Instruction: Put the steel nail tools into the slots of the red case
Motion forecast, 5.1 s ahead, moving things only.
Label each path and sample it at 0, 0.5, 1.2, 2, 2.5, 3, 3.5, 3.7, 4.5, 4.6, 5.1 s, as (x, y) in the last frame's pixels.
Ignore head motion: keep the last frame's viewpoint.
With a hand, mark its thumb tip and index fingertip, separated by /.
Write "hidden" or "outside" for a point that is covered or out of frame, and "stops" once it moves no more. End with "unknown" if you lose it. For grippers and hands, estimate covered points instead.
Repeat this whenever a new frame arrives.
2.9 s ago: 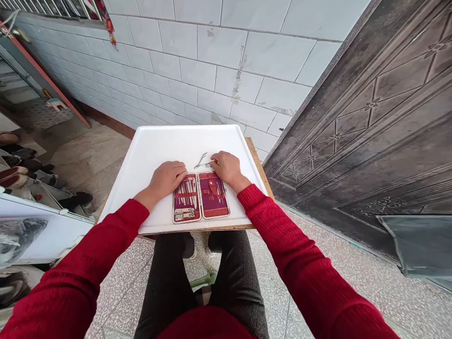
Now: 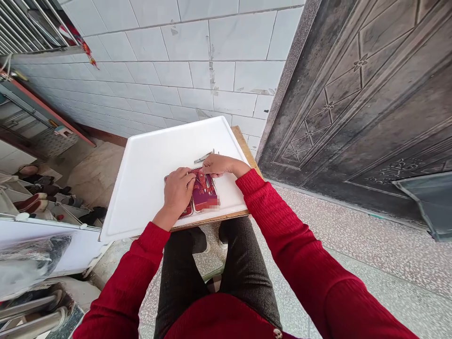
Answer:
small flat steel nail tool: hidden (207, 158) (209, 157) (189, 165) (192, 165) (189, 164) (189, 165) (189, 166) (192, 166) (192, 167) (201, 171)
left hand: (193, 178)/(198, 181) (189, 173)/(194, 174) (180, 166)/(185, 168) (186, 166)/(192, 165) (186, 164)/(191, 168) (186, 162)/(190, 162) (187, 162)/(190, 167) (188, 163)/(191, 167) (189, 165)/(192, 171) (189, 166)/(192, 170) (191, 176)/(196, 178)
right hand: (200, 174)/(210, 176) (211, 157)/(209, 160) (214, 154)/(210, 154) (188, 163)/(197, 169) (188, 167)/(194, 167) (191, 164)/(191, 167) (190, 168)/(192, 171) (189, 169)/(193, 171) (196, 169)/(196, 171) (197, 169)/(197, 170) (211, 171)/(211, 172)

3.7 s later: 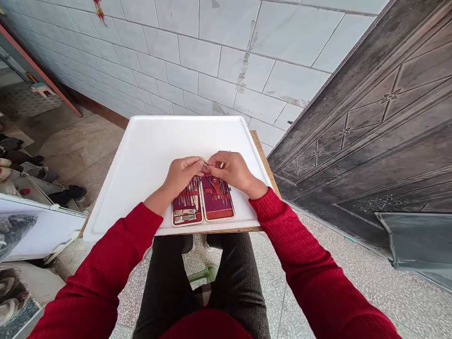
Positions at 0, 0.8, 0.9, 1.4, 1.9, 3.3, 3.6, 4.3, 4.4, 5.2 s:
small flat steel nail tool: (205, 164) (208, 165) (208, 165) (216, 171) stops
thin steel pick: (235, 171) (235, 171) (235, 171) (235, 171) (235, 171) (235, 171) (234, 163) (235, 163) (231, 167) (225, 180)
left hand: (209, 161)/(208, 166) (208, 164)/(207, 170) (207, 164)/(207, 169) (203, 175)/(207, 179) (203, 176)/(207, 177) (197, 167)/(201, 171) (196, 167)/(200, 171) (198, 168)/(203, 173) stops
right hand: (206, 167)/(210, 171) (213, 169)/(213, 171) (214, 169)/(214, 170) (227, 174)/(225, 175) (220, 173)/(217, 174) (236, 154)/(238, 161) (232, 167)/(237, 170) (233, 160)/(233, 157) (228, 163)/(229, 154) (219, 177)/(218, 174)

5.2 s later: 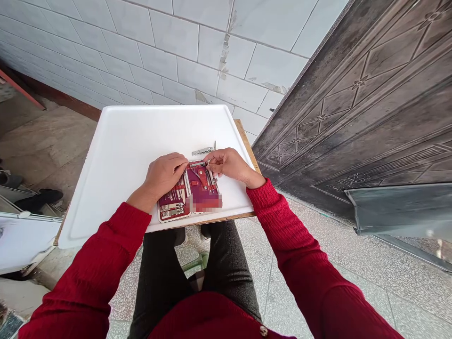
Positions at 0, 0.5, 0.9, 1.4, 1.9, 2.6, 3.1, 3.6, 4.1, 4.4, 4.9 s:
steel cuticle nipper: (201, 151) (201, 151) (201, 151) (201, 152) (202, 147) (201, 187) (196, 183) hidden hidden hidden (191, 185)
small steel scissors: (214, 147) (214, 147) (214, 147) (214, 147) (214, 147) (214, 147) (214, 147) (215, 153) (215, 150) (212, 150) (207, 195)
right hand: (205, 169)/(203, 166) (221, 146)/(221, 150) (217, 153)/(214, 152) (208, 151)/(208, 155) (207, 152)/(207, 152) (207, 199)/(207, 200) (195, 181)/(200, 184) (222, 157)/(222, 157) (217, 159)/(220, 153) (221, 161)/(219, 160) (217, 205)/(221, 209)

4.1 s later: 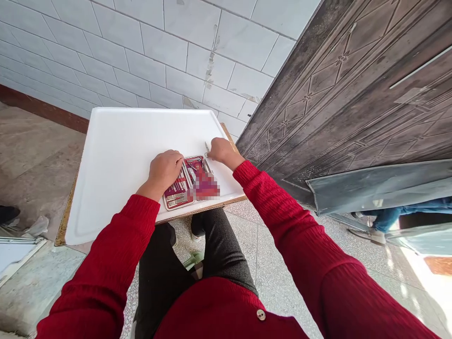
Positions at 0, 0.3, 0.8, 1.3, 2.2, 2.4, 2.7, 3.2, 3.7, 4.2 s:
small steel scissors: (208, 149) (206, 148) (210, 182) (209, 191) (204, 183) stops
left hand: (180, 159)/(182, 165) (180, 159)/(182, 166) (180, 159)/(182, 166) (181, 160)/(183, 167) (179, 157)/(183, 161) (175, 164)/(180, 166) (171, 202)/(171, 194) stops
right hand: (210, 156)/(212, 152) (214, 158)/(212, 157) (216, 192)/(221, 195) (216, 200)/(219, 204) (215, 185)/(213, 183) (219, 183)/(218, 181) (215, 182)/(216, 185) (214, 177)/(215, 179) (187, 193)/(182, 189) (186, 194)/(186, 193)

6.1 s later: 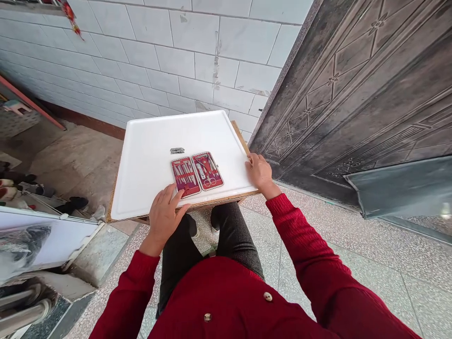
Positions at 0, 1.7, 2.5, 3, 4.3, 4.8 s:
slender steel manicure stick: (177, 170) (180, 170) (177, 167) (176, 166) (173, 163) (169, 160)
left hand: (188, 203)/(184, 191) (179, 198)/(180, 190) stops
right hand: (248, 162)/(247, 157) (181, 170)/(181, 168) (181, 169)/(180, 173) (180, 167)/(180, 172) (179, 170)/(178, 165) (178, 170)/(178, 174)

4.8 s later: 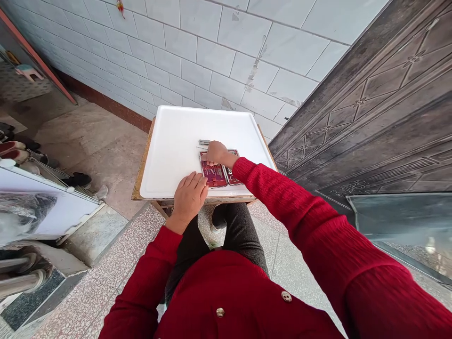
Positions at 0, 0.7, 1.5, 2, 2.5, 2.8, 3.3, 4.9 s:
slender steel manicure stick: (210, 162) (208, 148) (202, 144) hidden hidden hidden hidden hidden
right hand: (204, 159)/(203, 163) (205, 141)/(207, 143) (207, 149)/(205, 151) (212, 164)/(205, 159) (204, 161)/(204, 162) (203, 145)/(203, 151) (202, 146)/(201, 146) (200, 148)/(199, 147)

